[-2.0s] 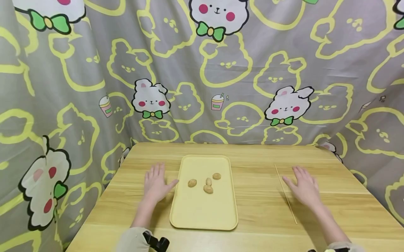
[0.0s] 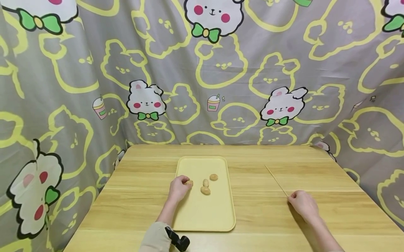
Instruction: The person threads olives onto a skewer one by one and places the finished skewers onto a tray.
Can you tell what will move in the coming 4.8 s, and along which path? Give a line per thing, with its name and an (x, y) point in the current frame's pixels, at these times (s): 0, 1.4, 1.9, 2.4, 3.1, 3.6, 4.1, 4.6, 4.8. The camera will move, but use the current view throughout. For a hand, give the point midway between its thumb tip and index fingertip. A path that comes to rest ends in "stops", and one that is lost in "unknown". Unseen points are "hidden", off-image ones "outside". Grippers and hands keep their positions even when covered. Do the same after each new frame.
thin wooden skewer: (283, 190) (253, 187) (242, 194) (240, 193) (238, 195) (238, 196) (237, 195) stops
tan olive: (189, 183) (193, 178) (196, 179) (199, 180) (200, 185) stops
left hand: (190, 184) (193, 178) (196, 180) (199, 182) (201, 186) stops
right hand: (293, 201) (269, 195) (259, 201) (259, 200) (258, 203) (257, 204) stops

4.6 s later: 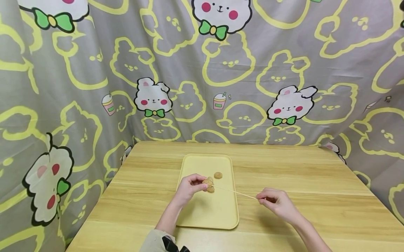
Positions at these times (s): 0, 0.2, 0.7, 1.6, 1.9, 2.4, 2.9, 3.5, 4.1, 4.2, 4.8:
thin wooden skewer: (239, 193) (238, 193) (236, 192) (231, 192) (231, 188) (231, 188) (230, 189) (227, 188) (226, 188) stops
tan olive: (207, 183) (207, 183) (207, 182) (207, 181) (206, 180) (206, 178) (207, 181) (211, 182) (213, 183) (214, 183) (218, 185)
left hand: (208, 185) (208, 184) (208, 184) (207, 183) (207, 181) (206, 180) (207, 183) (210, 184) (213, 185) (214, 185) (218, 187)
right hand: (259, 202) (258, 202) (256, 201) (254, 202) (259, 198) (259, 200) (254, 197) (251, 196) (248, 196) stops

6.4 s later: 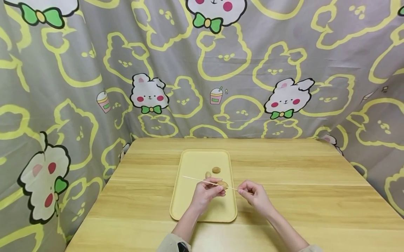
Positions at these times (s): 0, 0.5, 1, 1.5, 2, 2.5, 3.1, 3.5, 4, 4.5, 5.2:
thin wooden skewer: (219, 185) (220, 186) (221, 181) (231, 176) (236, 177) (237, 180) (245, 181) (249, 187) (245, 188) (244, 188) (241, 189)
tan olive: (222, 185) (224, 186) (226, 182) (235, 178) (241, 179) (242, 183) (251, 184) (254, 189) (251, 190) (251, 191) (248, 192)
tan olive: (208, 184) (208, 184) (208, 184) (208, 184) (208, 184) (209, 184) (209, 180) (206, 178) stops
left hand: (224, 186) (225, 187) (220, 183) (202, 175) (207, 181) (210, 184) (210, 181) (207, 180) (204, 179) (204, 180) (207, 181)
right hand: (239, 193) (239, 194) (242, 190) (251, 187) (257, 189) (259, 192) (268, 193) (272, 198) (270, 197) (269, 198) (266, 199)

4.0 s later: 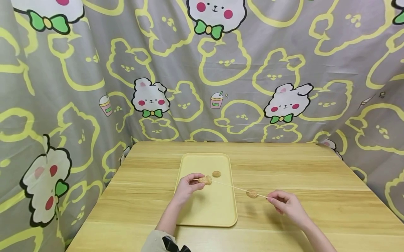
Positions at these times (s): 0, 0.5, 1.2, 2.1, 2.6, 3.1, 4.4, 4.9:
thin wooden skewer: (246, 191) (245, 191) (242, 192) (234, 193) (232, 194) (231, 195) (240, 185) (242, 185)
tan olive: (252, 194) (251, 194) (248, 196) (241, 197) (239, 198) (237, 198) (247, 190) (249, 190)
tan olive: (204, 180) (204, 180) (206, 181) (214, 187) (219, 190) (222, 192) (235, 184) (238, 184)
left hand: (204, 182) (205, 183) (208, 184) (213, 189) (218, 192) (221, 195) (201, 176) (204, 176)
right hand: (270, 201) (269, 201) (267, 203) (258, 203) (256, 204) (254, 205) (263, 199) (266, 199)

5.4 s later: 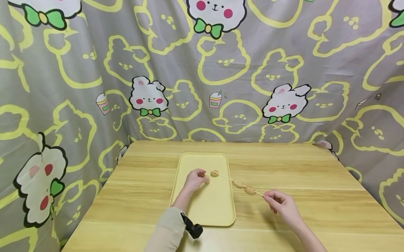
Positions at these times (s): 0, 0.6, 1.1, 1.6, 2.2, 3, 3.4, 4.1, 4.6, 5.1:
thin wooden skewer: (242, 185) (243, 188) (243, 190) (243, 193) (242, 195) (240, 194) (237, 194) (234, 194) stops
tan olive: (249, 190) (250, 193) (251, 195) (250, 198) (250, 199) (247, 199) (245, 198) (242, 199) stops
tan olive: (238, 184) (238, 186) (239, 189) (239, 192) (238, 194) (235, 193) (233, 193) (230, 193) stops
tan olive: (206, 179) (204, 179) (206, 179) (208, 181) (207, 181) (207, 181) (208, 181) (210, 184) (211, 186) (213, 187)
left hand: (208, 178) (207, 180) (208, 181) (209, 183) (207, 184) (208, 181) (207, 184) (209, 187) (210, 188) (212, 190)
right hand: (266, 199) (266, 201) (267, 203) (267, 206) (266, 207) (264, 206) (261, 206) (258, 205) stops

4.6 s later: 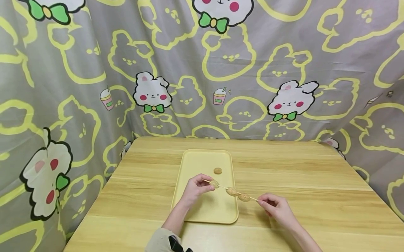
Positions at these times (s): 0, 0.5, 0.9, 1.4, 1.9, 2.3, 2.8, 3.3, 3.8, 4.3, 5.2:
thin wooden skewer: (236, 193) (236, 193) (235, 192) (235, 192) (235, 193) (235, 193) (241, 187) (252, 184) stops
tan olive: (244, 197) (243, 197) (243, 197) (242, 197) (243, 198) (243, 198) (248, 192) (259, 190) stops
tan olive: (232, 192) (231, 192) (231, 192) (230, 192) (231, 192) (231, 192) (236, 186) (248, 183) stops
tan olive: (215, 184) (216, 185) (217, 185) (219, 186) (220, 187) (220, 187) (225, 179) (237, 176) stops
left hand: (213, 186) (215, 187) (216, 187) (218, 189) (219, 190) (220, 189) (211, 176) (212, 168) (218, 169) stops
right hand: (260, 204) (260, 204) (260, 204) (259, 203) (258, 204) (258, 203) (263, 199) (275, 199) stops

